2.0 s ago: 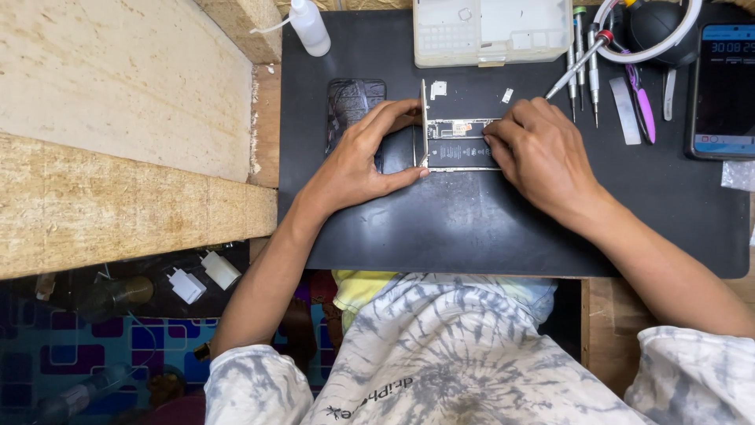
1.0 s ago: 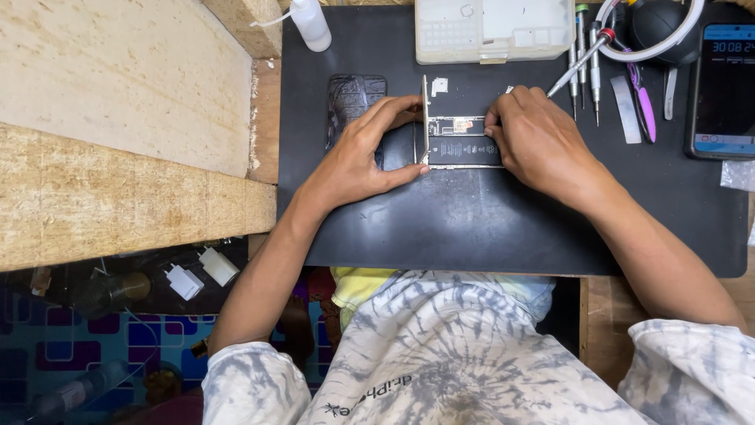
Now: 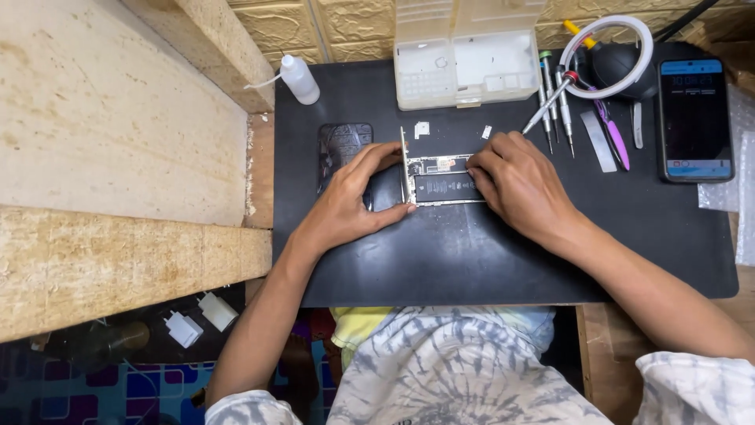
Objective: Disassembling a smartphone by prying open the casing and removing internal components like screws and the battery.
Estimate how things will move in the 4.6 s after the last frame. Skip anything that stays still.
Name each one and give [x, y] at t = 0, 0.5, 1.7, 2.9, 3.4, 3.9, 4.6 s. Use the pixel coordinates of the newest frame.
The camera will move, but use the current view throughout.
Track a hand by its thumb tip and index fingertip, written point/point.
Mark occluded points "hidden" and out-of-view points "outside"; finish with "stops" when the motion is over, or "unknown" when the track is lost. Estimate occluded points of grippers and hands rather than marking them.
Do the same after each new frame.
right hand: [473, 172]/[474, 169] [477, 171]/[475, 168] [472, 179]/[471, 176] [478, 165]/[472, 156] [503, 163]/[501, 156] [602, 144]/[608, 142] [605, 152]/[615, 151]

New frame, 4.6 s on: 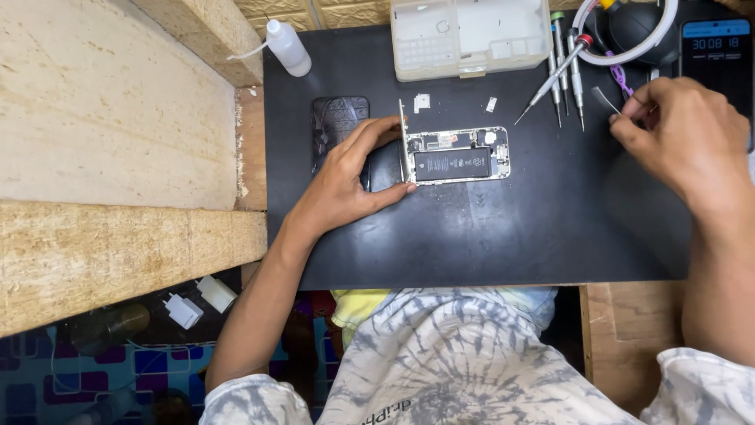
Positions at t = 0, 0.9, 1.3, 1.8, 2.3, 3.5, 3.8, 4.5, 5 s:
thin flat metal pry strip: [609, 103] [522, 155] [504, 169] [505, 169] [505, 178] [497, 193] [487, 192] [507, 189] [486, 176]
right hand: [619, 124]/[629, 123] [511, 164]/[512, 145] [489, 173]/[491, 166] [490, 177]/[490, 170] [497, 185]/[499, 176] [495, 193]/[503, 194] [496, 191]/[504, 199] [489, 187]/[494, 184] [468, 183]/[472, 175]

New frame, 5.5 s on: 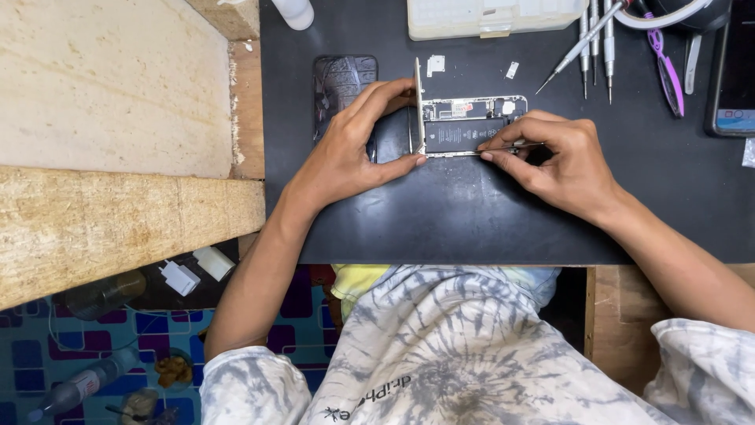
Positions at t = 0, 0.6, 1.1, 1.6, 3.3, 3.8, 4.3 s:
black phone battery: [462, 136] [462, 136] [465, 133] [467, 132] outside outside outside
thin flat metal pry strip: [511, 149] [476, 163] [477, 161] [484, 163] outside hidden hidden
right hand: [483, 154]/[486, 149] [483, 166]/[491, 170] [483, 154]/[496, 170] [488, 150]/[493, 177] outside unknown

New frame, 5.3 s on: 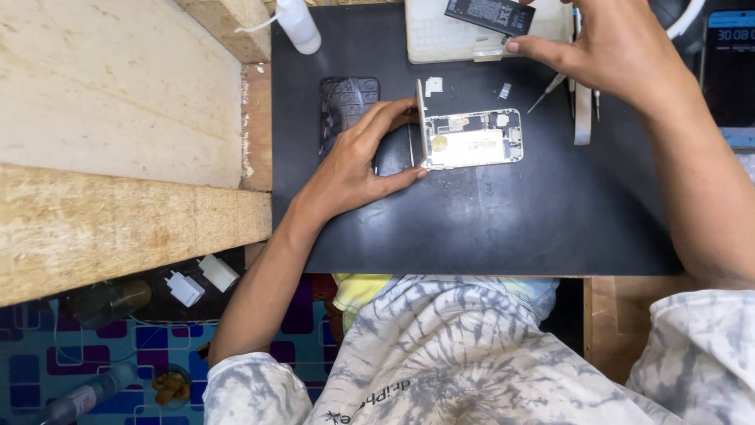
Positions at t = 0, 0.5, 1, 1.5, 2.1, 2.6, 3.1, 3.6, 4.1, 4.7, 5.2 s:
black phone battery: [490, 13] [509, 16] stops
right hand: [515, 46]/outside [531, 39]/[544, 19] [558, 35]/[557, 11] [437, 128]/[436, 123] [436, 129]/[439, 125] [441, 125]/[434, 122] [436, 136]/[436, 129] [443, 133]/[438, 135] [452, 133]/[443, 129] [432, 137]/[433, 131] [434, 133]/[434, 132]

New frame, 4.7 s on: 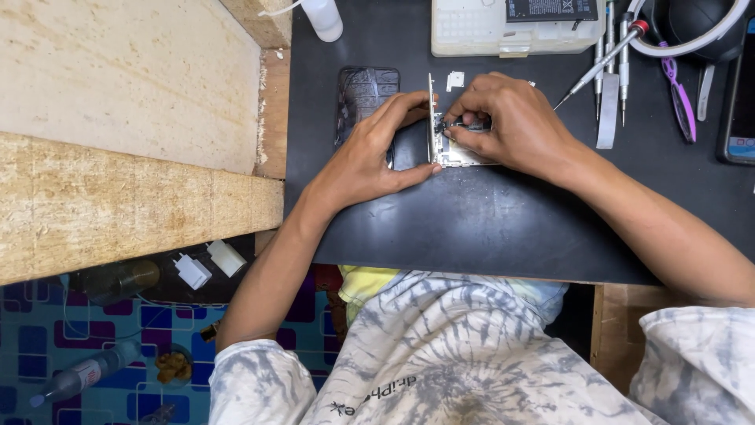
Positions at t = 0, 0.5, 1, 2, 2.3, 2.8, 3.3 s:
white phone screen panel: [432, 118] [434, 117] [435, 114] [435, 117] [436, 117] [434, 117] [409, 121]
right hand: [451, 132]/[452, 126] [453, 128]/[453, 127] [457, 134]/[456, 131] [456, 131]/[457, 127] [457, 129]/[454, 128] [456, 128]/[454, 124] [471, 130]/[466, 115]

